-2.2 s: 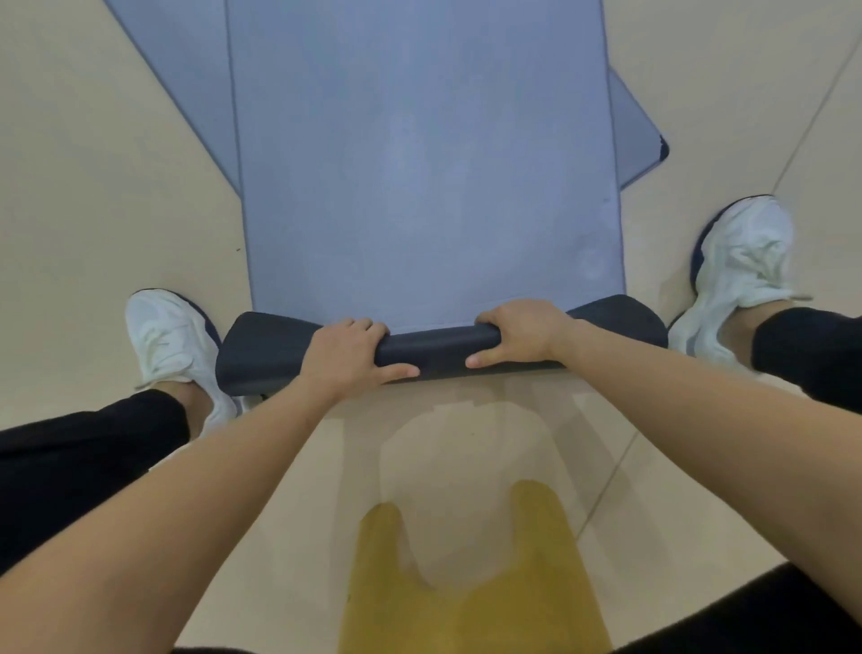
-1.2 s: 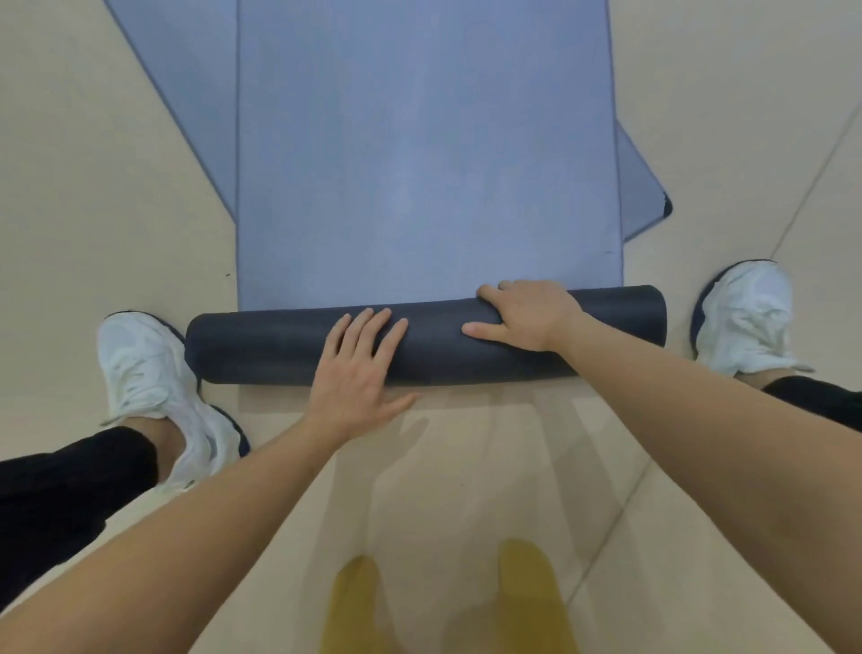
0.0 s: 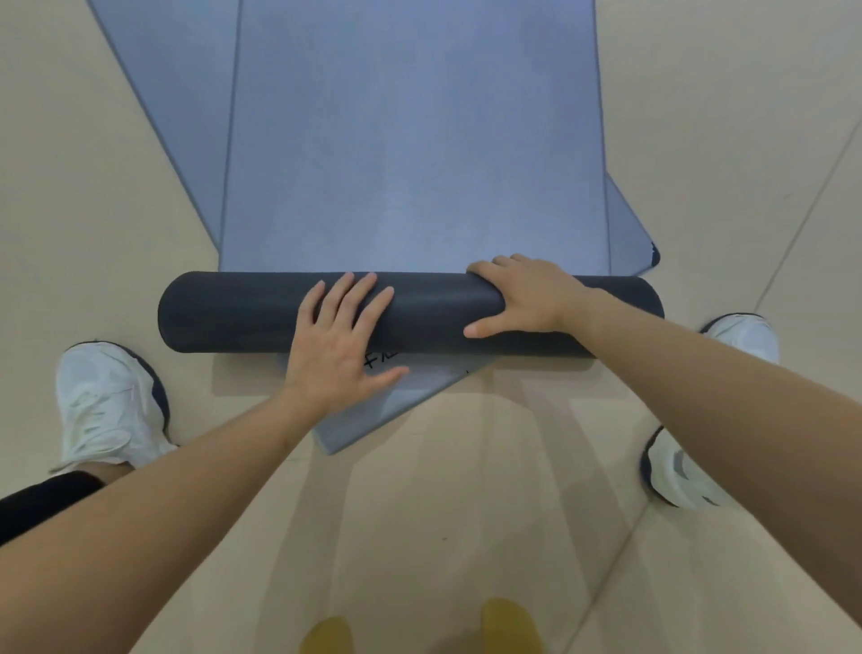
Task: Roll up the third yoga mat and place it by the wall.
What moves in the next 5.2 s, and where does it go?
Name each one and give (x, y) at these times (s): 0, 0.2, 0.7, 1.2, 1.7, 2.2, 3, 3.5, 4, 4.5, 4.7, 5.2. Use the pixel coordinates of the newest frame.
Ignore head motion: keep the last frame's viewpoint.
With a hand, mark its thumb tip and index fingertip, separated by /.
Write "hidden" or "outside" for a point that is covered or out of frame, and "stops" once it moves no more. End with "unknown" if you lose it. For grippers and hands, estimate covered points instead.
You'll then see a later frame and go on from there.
blue-grey yoga mat with black underside: (415, 243) (412, 227) (420, 189) (422, 165) (421, 151) (434, 337) (430, 390) (428, 352) (433, 330) (435, 296) (437, 278) (434, 233)
left hand: (401, 365)/(379, 288) (409, 334)/(382, 261) (409, 266)/(391, 208) (407, 275)/(391, 183) (412, 236)/(402, 172) (427, 470)/(415, 397) (418, 504)/(395, 430) (414, 383)/(399, 362) (394, 425)/(384, 364) (398, 328)/(393, 299) (392, 296)/(380, 279) (406, 316)/(387, 244)
right hand: (465, 328)/(470, 275) (467, 295)/(479, 236) (452, 292)/(479, 216) (457, 259)/(476, 186) (470, 246)/(478, 177) (499, 475)/(496, 395) (491, 484)/(495, 396) (460, 462)/(485, 386) (461, 388)/(481, 342) (467, 372)/(493, 318) (465, 334)/(487, 294) (463, 248)/(489, 216)

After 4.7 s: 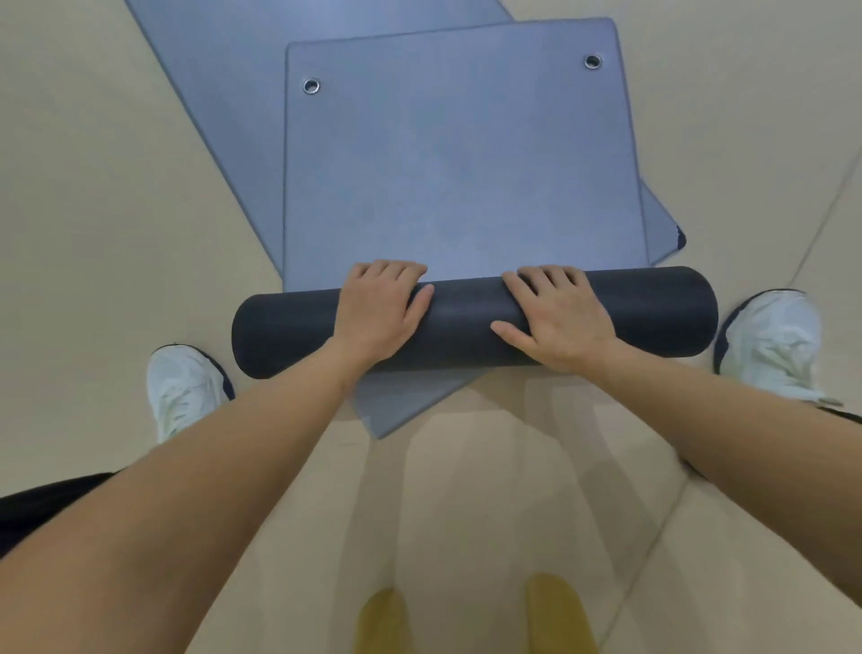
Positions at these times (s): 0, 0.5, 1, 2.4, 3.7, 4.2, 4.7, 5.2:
blue-grey yoga mat with black underside: (469, 270) (464, 229) (459, 205) (471, 391) (472, 305) (475, 281) (474, 248) (477, 219)
left hand: (429, 287)/(417, 274) (442, 305)/(422, 241) (437, 290)/(431, 189) (454, 483)/(451, 409) (448, 353)/(441, 305) (451, 289)/(441, 241) (452, 237)/(444, 211) (471, 278)/(456, 170)
right hand: (496, 318)/(516, 282) (491, 240)/(514, 210) (510, 296)/(516, 196) (537, 460)/(517, 372) (509, 302)/(505, 260) (527, 316)/(547, 249) (516, 272)/(529, 193) (518, 252)/(540, 166)

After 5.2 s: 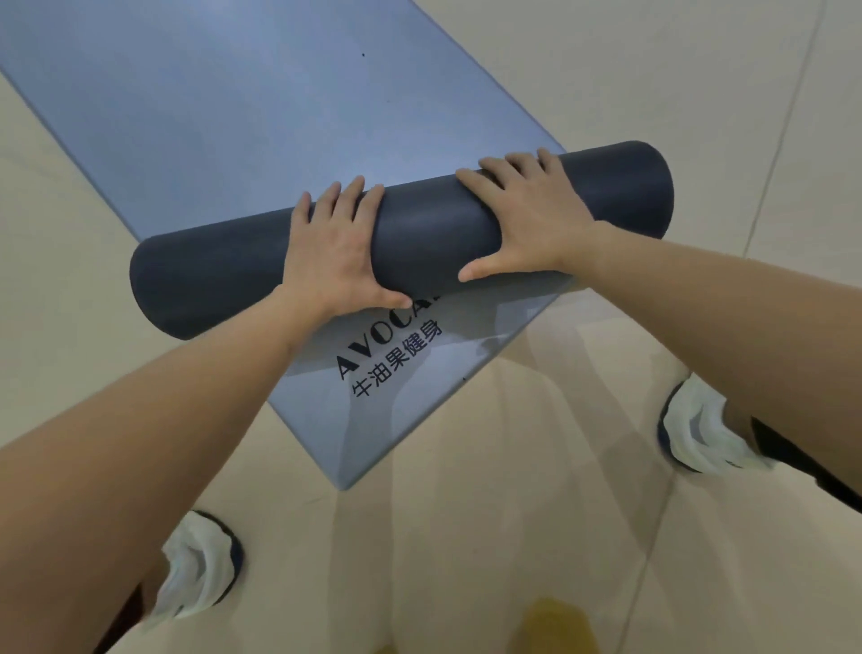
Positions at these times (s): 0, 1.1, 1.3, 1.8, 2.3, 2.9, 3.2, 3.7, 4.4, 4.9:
blue-grey yoga mat with black underside: (407, 240) (422, 461) (422, 436) (425, 367) (387, 272) (360, 272) (342, 288) (364, 279) (299, 248) (88, 369)
left hand: (412, 304)/(374, 188) (411, 517)/(398, 393) (389, 474)/(380, 397) (421, 422)/(411, 341) (366, 317)/(353, 273) (492, 437)/(450, 392) (471, 444)/(432, 415) (473, 395)/(410, 369) (371, 378)/(313, 342) (38, 508)/outside
right hand: (456, 272)/(466, 171) (484, 513)/(475, 387) (478, 462)/(469, 347) (561, 376)/(554, 272) (527, 357)/(548, 312) (480, 390)/(532, 327) (521, 426)/(508, 339) (498, 365)/(501, 306) (421, 359)/(436, 291) (270, 456)/(199, 179)

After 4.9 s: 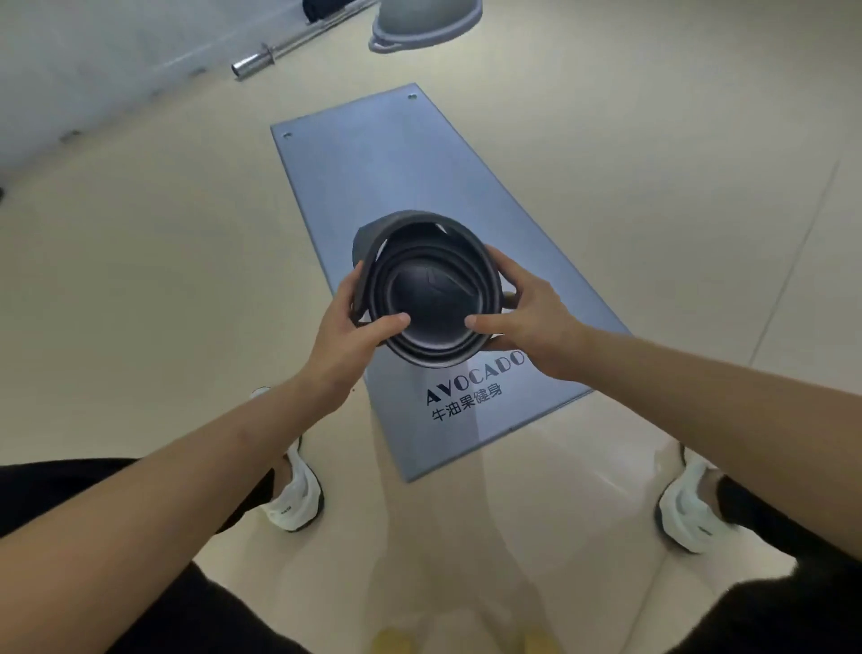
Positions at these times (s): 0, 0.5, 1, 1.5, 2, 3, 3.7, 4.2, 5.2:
blue-grey yoga mat with black underside: (431, 289) (436, 240) (444, 211) (458, 231) (376, 155) outside outside outside outside
left hand: (406, 319)/(377, 267) (405, 290)/(368, 218) (424, 166)/(381, 126) (439, 59)/(385, 41) outside outside outside outside outside
right hand: (468, 328)/(476, 251) (458, 291)/(500, 194) (493, 172)/(513, 97) (506, 75)/outside outside outside outside outside outside

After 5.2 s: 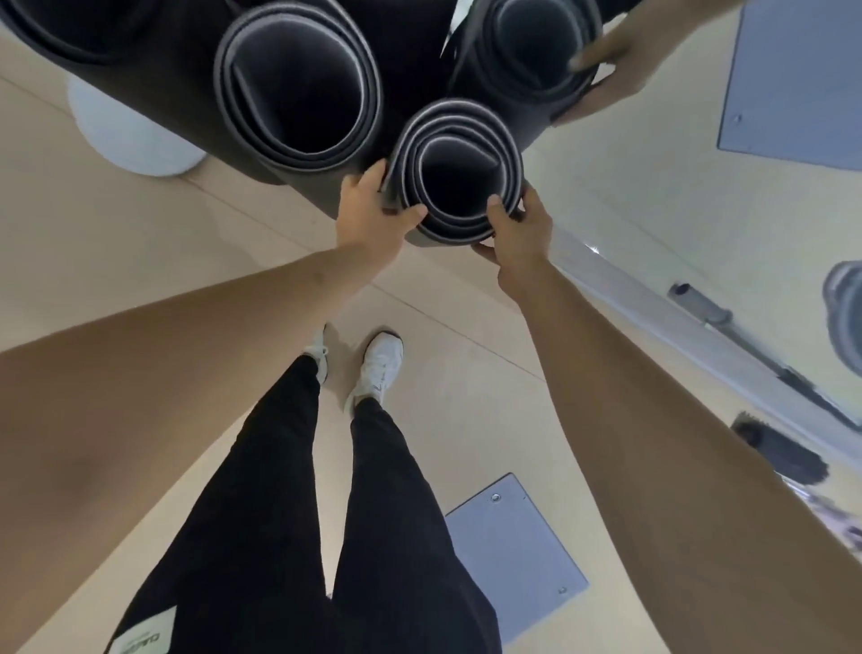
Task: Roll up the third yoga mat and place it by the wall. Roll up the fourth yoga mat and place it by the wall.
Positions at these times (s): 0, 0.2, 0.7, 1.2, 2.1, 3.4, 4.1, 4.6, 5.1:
blue-grey yoga mat with black underside: (455, 173) (456, 181) (448, 192) stops
blue-grey yoga mat with Avocado Gym logo: (512, 560) (512, 560) (512, 560) (512, 560) (512, 560) (512, 560) (512, 560) (512, 560) outside
left hand: (422, 207)/(398, 167) (413, 211)/(374, 169) (350, 365)/(355, 352) (309, 475)/(329, 467) outside outside outside outside outside
right hand: (492, 199)/(505, 182) (494, 215)/(500, 217) (461, 368)/(466, 361) (375, 519)/(392, 496) outside outside outside outside outside

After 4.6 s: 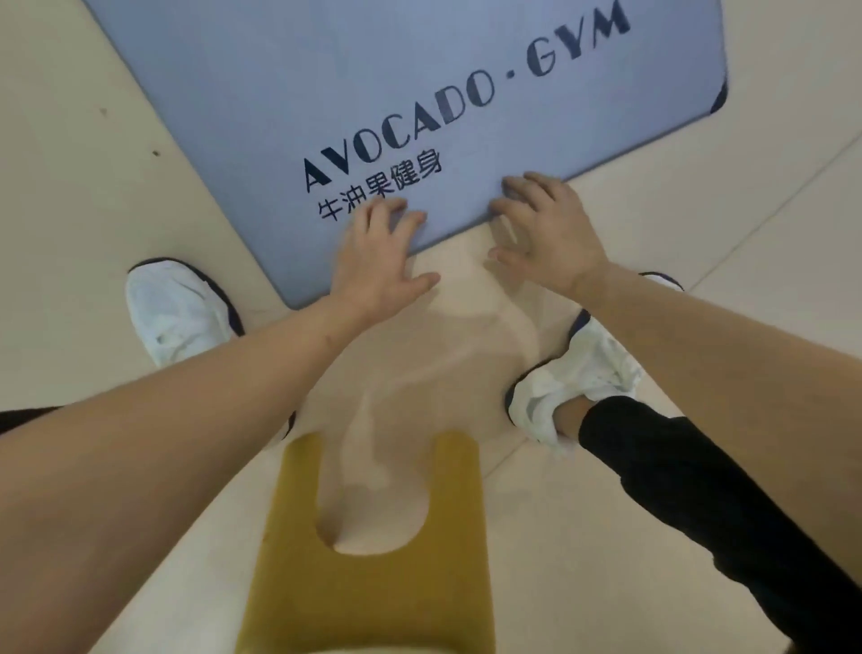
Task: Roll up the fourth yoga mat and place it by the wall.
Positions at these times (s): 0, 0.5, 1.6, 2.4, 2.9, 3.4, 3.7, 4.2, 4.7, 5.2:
blue-grey yoga mat with Avocado Gym logo: (404, 88) (387, 16) hidden (81, 36) (222, 115) (246, 137) (259, 142) (260, 143) (261, 127) (263, 116)
left hand: (435, 277)/(414, 221) (430, 234)/(404, 227) unknown
right hand: (499, 258)/(505, 214) (516, 204)/(524, 169) unknown

